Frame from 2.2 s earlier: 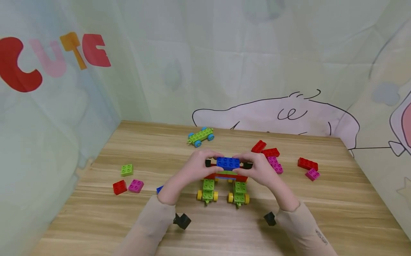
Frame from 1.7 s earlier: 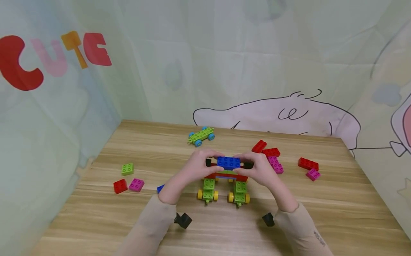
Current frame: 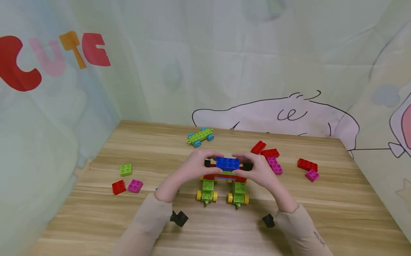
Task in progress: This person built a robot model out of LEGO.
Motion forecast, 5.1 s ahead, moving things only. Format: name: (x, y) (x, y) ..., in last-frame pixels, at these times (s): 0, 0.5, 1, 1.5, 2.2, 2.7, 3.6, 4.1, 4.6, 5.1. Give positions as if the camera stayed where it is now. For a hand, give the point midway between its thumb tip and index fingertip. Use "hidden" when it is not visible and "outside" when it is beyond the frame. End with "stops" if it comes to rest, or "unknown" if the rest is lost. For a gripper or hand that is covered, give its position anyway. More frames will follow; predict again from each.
blue 2x4 brick: (157, 189) (157, 189) (157, 189) (157, 189) (157, 189) (170, 190) (172, 188) (173, 175) (176, 158) (195, 148)
left hand: (216, 163) (215, 162) (195, 155) (177, 165) (167, 184) (166, 188) (166, 188) (168, 172) (174, 154) (191, 145)

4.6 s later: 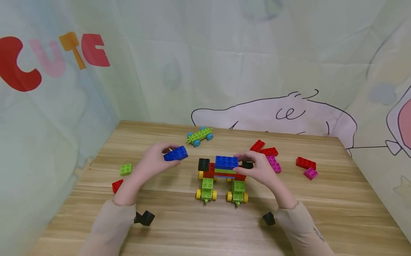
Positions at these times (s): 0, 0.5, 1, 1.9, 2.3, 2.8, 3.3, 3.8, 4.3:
blue 2x4 brick: (175, 154) (193, 145) (211, 146) (221, 153) (227, 150) (228, 153) (227, 155) stops
left hand: (173, 154) (190, 144) (207, 145) (217, 152) (215, 149) (215, 152) (214, 154) stops
right hand: (226, 162) (224, 156) (219, 149) (219, 151) (226, 149) (228, 152) (226, 155) stops

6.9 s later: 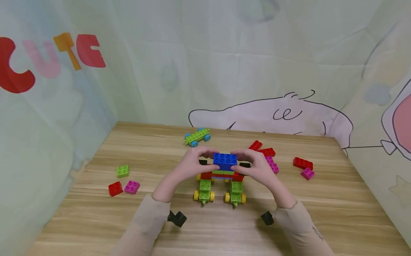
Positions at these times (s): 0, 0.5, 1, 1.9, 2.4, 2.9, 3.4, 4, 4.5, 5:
red 2x4 brick: (266, 152) (266, 152) (266, 152) (266, 152) (266, 152) (266, 152) (265, 152) (265, 152) (275, 147) (273, 132)
right hand: (223, 160) (237, 152) (260, 142) (267, 144) (265, 148) (263, 150) (261, 151) (262, 152) (271, 148) (270, 135)

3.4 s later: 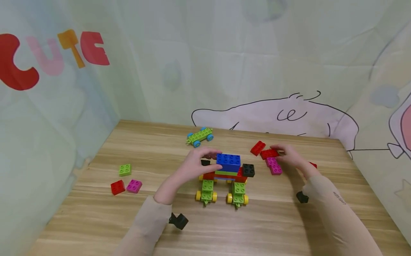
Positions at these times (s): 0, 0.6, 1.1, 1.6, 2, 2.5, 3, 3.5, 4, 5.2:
red 2x4 brick: (269, 154) (270, 153) (280, 149) (279, 134) (266, 129) (238, 138) (224, 150) (221, 155) stops
left hand: (214, 159) (215, 159) (214, 159) (214, 159) (212, 154) (209, 147) (211, 148) (213, 152) stops
right hand: (264, 152) (265, 152) (275, 148) (274, 136) (261, 131) (235, 139) (221, 150) (218, 154) stops

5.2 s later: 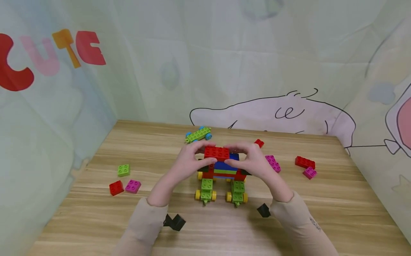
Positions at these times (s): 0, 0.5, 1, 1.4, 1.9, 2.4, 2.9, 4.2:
left hand: (209, 152) (209, 152) (208, 153) (209, 153) (208, 153) (214, 153) stops
right hand: (216, 154) (217, 154) (217, 154) (217, 154) (217, 155) (217, 155) (228, 148) (253, 137)

